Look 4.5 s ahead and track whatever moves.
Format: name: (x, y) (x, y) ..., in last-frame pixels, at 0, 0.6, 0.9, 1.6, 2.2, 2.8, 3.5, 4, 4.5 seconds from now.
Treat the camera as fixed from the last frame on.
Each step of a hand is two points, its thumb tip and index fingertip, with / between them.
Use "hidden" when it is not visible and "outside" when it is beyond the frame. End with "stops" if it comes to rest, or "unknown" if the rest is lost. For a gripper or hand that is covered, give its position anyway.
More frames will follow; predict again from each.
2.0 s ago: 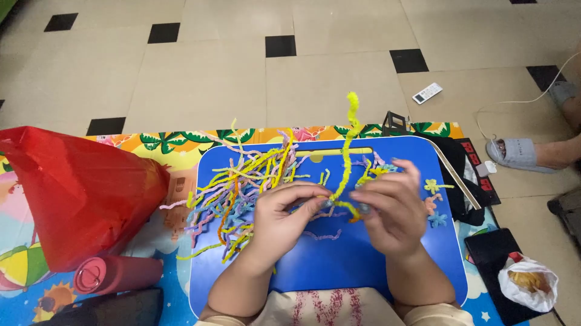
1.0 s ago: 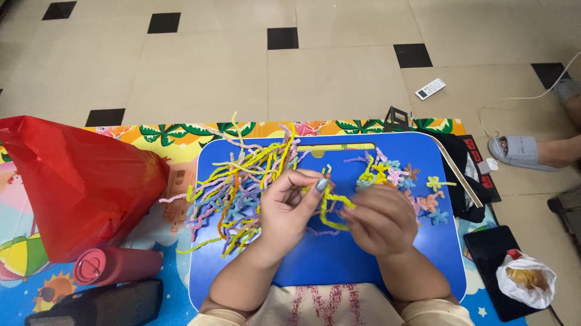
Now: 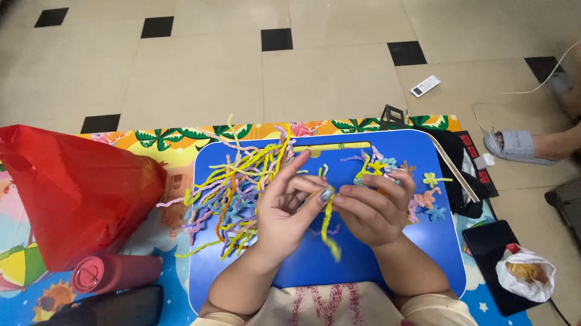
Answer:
yellow pipe cleaner twisted into a flower: (329, 205) (343, 200) (343, 202) (329, 182) (326, 192) (337, 186) (344, 194) (342, 191) (331, 187)
left hand: (328, 196)/(308, 153) (329, 206)/(331, 196) (327, 200)/(333, 190) (320, 175)/(324, 171) (323, 181)/(305, 147) (332, 189)/(326, 158) (335, 200)/(336, 185) (334, 191)/(337, 185) (322, 180)/(321, 178)
right hand: (336, 189)/(335, 197) (334, 207)/(335, 197) (345, 196)/(348, 201) (328, 193)/(326, 193) (340, 178)/(331, 184) (335, 192)/(336, 190) (355, 188)/(358, 189) (353, 180)/(351, 181) (344, 190)/(346, 187)

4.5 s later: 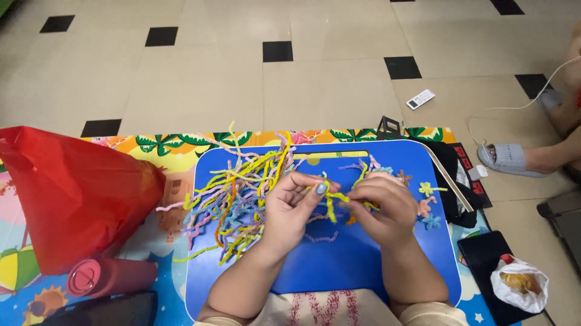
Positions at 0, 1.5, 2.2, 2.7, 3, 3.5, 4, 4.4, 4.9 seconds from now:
yellow pipe cleaner twisted into a flower: (331, 195) (336, 187) (332, 196) (324, 196) (334, 199) (335, 202) (337, 212) (340, 208) (342, 207)
left hand: (323, 188)/(322, 186) (328, 198)/(331, 186) (330, 204)/(332, 189) (323, 194)/(326, 187) (331, 201)/(332, 194) (336, 213)/(334, 201) (337, 220)/(337, 208) (336, 215)/(337, 205) (335, 208)/(341, 202)
right hand: (344, 198)/(346, 194) (344, 191)/(339, 185) (342, 195)/(338, 198) (323, 221)/(326, 194) (342, 197)/(339, 197) (344, 202)/(341, 193) (346, 211)/(347, 214) (348, 209)/(345, 200) (345, 203)/(347, 202)

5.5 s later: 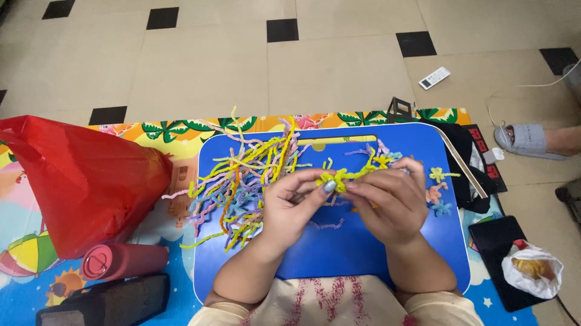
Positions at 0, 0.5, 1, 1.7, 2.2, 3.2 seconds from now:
yellow pipe cleaner twisted into a flower: (338, 178) (339, 184) (341, 192) (344, 182) (346, 187) (345, 179)
left hand: (331, 189)/(331, 173) (337, 195)/(336, 183) (339, 206)/(340, 192) (335, 194)/(333, 180) (331, 189)/(337, 185) (330, 192)/(340, 174)
right hand: (344, 184)/(347, 186) (352, 187)/(347, 190) (355, 187)/(349, 196) (346, 191)/(349, 191) (371, 193)/(371, 183) (351, 177)/(352, 172)

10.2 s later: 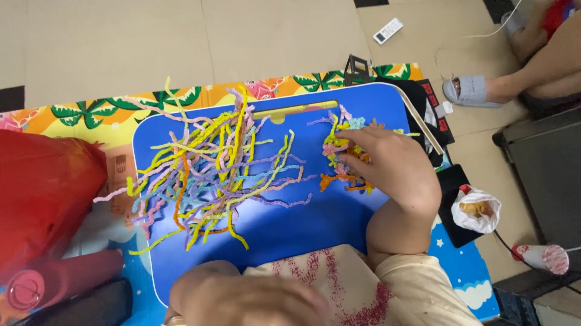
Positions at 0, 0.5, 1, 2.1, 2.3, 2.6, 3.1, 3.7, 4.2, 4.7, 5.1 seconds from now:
right hand: (346, 157)/(338, 132) (353, 138)/(361, 137) (373, 149)/(385, 150) (325, 226)/(331, 228) (328, 223)/(330, 227) (321, 229)/(331, 228) (319, 234)/(330, 233) (321, 238)/(336, 229) (320, 242)/(334, 240) (325, 226)/(336, 233) (314, 232)/(327, 226)

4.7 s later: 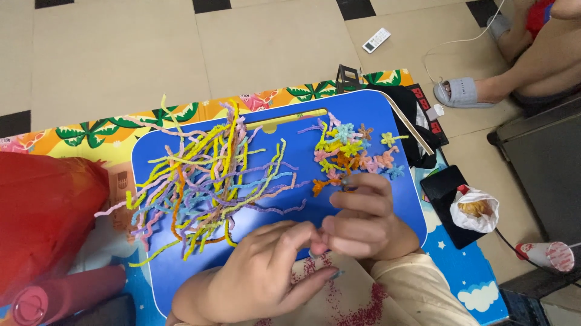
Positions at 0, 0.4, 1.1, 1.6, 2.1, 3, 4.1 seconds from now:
left hand: (332, 271)/(320, 234) (329, 268)/(316, 232) (266, 263)/(245, 263) (284, 273)/(264, 261) (269, 276)/(250, 268) (316, 262)/(308, 259) (313, 227)/(301, 221)
right hand: (314, 229)/(323, 235) (303, 235)/(315, 229) (393, 198)/(382, 195) (401, 170)/(385, 167) (432, 174)/(405, 184) (455, 186)/(413, 201) (396, 216)/(360, 224)

